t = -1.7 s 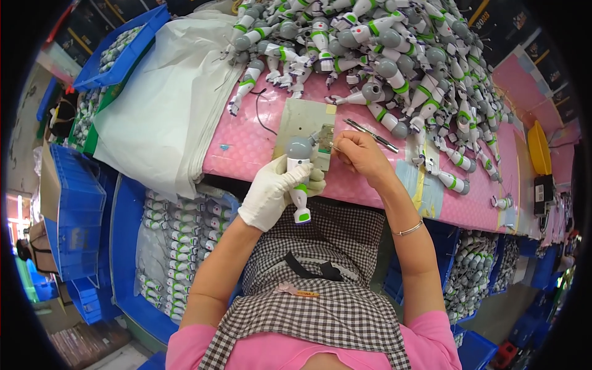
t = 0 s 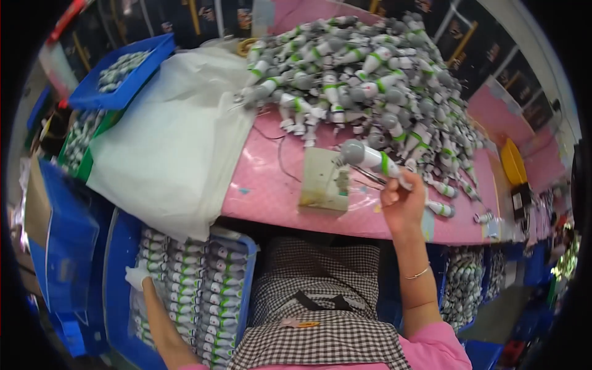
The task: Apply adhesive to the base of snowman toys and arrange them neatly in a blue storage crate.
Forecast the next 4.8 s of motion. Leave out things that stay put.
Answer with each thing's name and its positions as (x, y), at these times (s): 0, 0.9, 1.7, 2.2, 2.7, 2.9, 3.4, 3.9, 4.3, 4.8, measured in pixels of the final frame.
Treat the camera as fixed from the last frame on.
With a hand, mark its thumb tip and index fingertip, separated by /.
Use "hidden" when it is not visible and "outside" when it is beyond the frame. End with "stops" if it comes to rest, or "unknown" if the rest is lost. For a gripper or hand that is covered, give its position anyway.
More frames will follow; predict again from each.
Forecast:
white and green toy part with gray ball: (377, 162) (352, 205) (326, 211) (319, 208) (297, 203) (304, 209) (338, 240) (329, 248) (331, 220) (331, 219)
thin cotton swab: (367, 185) (367, 185) (365, 204) (330, 207) (372, 188) (373, 192) (376, 202) hidden hidden hidden
left hand: (146, 256)/(137, 263) (322, 184)/(332, 178) (316, 240)/(321, 234) (313, 228)/(300, 220) (256, 185)/(273, 171) (259, 179)/(298, 172) (302, 202)/(342, 212) (334, 237)/(328, 237) (322, 204)/(322, 205) (323, 200)/(326, 203)
right hand: (408, 170)/(402, 175) (346, 248)/(346, 234) (360, 204)/(364, 197) (331, 210)/(330, 201) (368, 188)/(369, 184) (369, 188)/(369, 183) (380, 169)/(369, 161) (360, 187)/(352, 188) (344, 181)/(342, 189) (342, 184)/(344, 195)

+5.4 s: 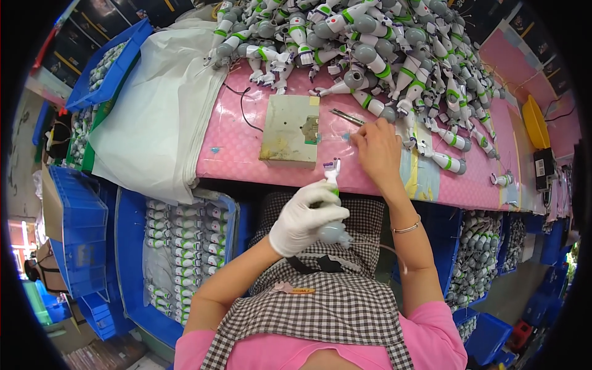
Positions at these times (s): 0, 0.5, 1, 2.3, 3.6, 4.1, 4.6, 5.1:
white and green toy part with gray ball: (331, 199) (324, 194) (282, 206) hidden hidden (127, 280) stops
white and green toy part with gray ball: hidden hidden hidden hidden (313, 135) (304, 150) (284, 169) (287, 168)
thin cotton swab: hidden (337, 190) hidden (352, 146) hidden hidden (352, 142) (296, 166)
left hand: (334, 223)/(341, 212) (321, 222)/(331, 212) (306, 212)/(287, 193) (146, 230)/(144, 242) (313, 131)/(300, 115) (264, 129)/(293, 138) (297, 176)/(288, 149) (299, 170)/(286, 145)
right hand: (359, 136)/(364, 133) (343, 189)/(343, 186) (358, 173)/(359, 169) (377, 112)/(387, 96) (319, 163)/(331, 136) (332, 167)/(334, 140) (357, 139)/(359, 132) (312, 156)/(306, 151)

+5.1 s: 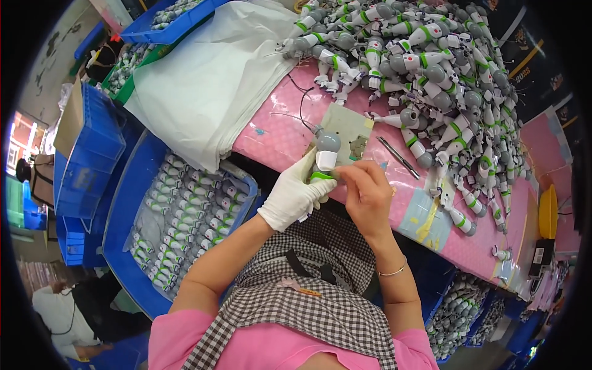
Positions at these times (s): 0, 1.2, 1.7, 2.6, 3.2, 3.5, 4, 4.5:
white and green toy part with gray ball: (323, 173) (321, 173) (278, 155) (330, 153) (304, 167) (307, 164) (306, 175) (284, 161)
thin cotton swab: (333, 174) (333, 166) (390, 168) hidden hidden (389, 170) (389, 170) hidden
left hand: (334, 179)/(328, 153) (331, 179)/(325, 153) (251, 129)/(291, 124) (348, 169)/(339, 150) (272, 139)/(303, 150) (290, 144)/(311, 148) (293, 151)/(309, 163) (272, 143)/(286, 142)
right hand: (349, 171)/(346, 164) (350, 171)/(347, 165) (394, 171)/(395, 169) (339, 197)/(349, 182) (307, 200)/(319, 192) (311, 194)/(324, 188) (304, 204)/(313, 201) (381, 174)/(392, 168)

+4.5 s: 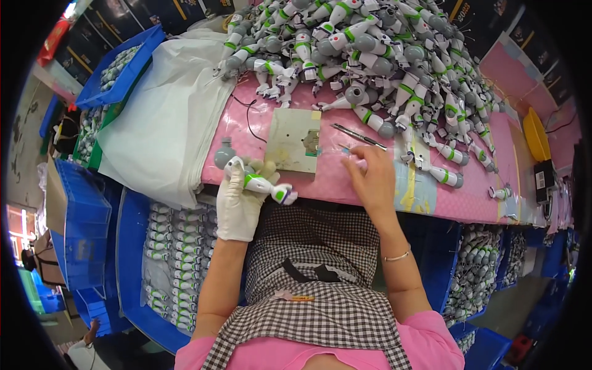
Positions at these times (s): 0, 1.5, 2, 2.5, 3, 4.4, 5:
white and green toy part with gray ball: (250, 179) (249, 190) (302, 217) (307, 222) (283, 180) (193, 277) (200, 265)
left hand: (233, 166)/(247, 160) (238, 168)/(250, 160) (320, 225)/(308, 203) (324, 233)/(314, 212) (295, 177)/(294, 174) (178, 264)/(185, 267) (200, 251)/(205, 249)
right hand: (348, 160)/(357, 151) (356, 154)/(355, 150) (346, 148)/(335, 144) (339, 157)/(328, 155) (327, 147)/(327, 153) (341, 147)/(334, 132) (203, 283)/(195, 270)

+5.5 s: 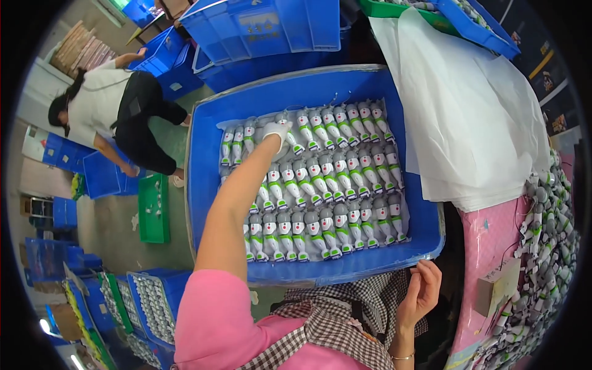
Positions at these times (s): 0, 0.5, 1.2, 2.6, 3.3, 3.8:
white and green toy part with gray ball: hidden hidden (542, 268) (470, 327) (470, 321) (489, 313)
left hand: (291, 122)/(284, 129) (281, 124)/(276, 125) (432, 194)/(435, 181) (487, 299)/(474, 318) (465, 326)/(463, 314) (496, 303)/(488, 302)
right hand: (418, 274)/(420, 264) (444, 286)/(450, 280) (529, 270)/(539, 267) (496, 326)/(495, 313) (496, 310)/(493, 306) (494, 303)/(487, 306)

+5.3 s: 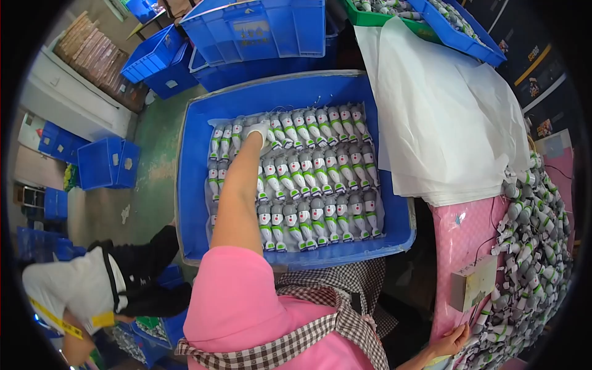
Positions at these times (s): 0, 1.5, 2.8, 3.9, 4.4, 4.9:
white and green toy part with gray ball: hidden (535, 286) (529, 270) (472, 275) (435, 297) (424, 303)
left hand: (241, 117)/(240, 124) (462, 283)/(469, 282) (538, 254)/(537, 244) (488, 252)/(492, 260) (466, 270)/(461, 295) (455, 282)/(442, 309)
right hand: (462, 317)/(464, 313) (530, 301)/(537, 296) (524, 304)/(541, 304) (443, 310)/(459, 305) (480, 315)/(482, 303) (475, 311)/(474, 303)

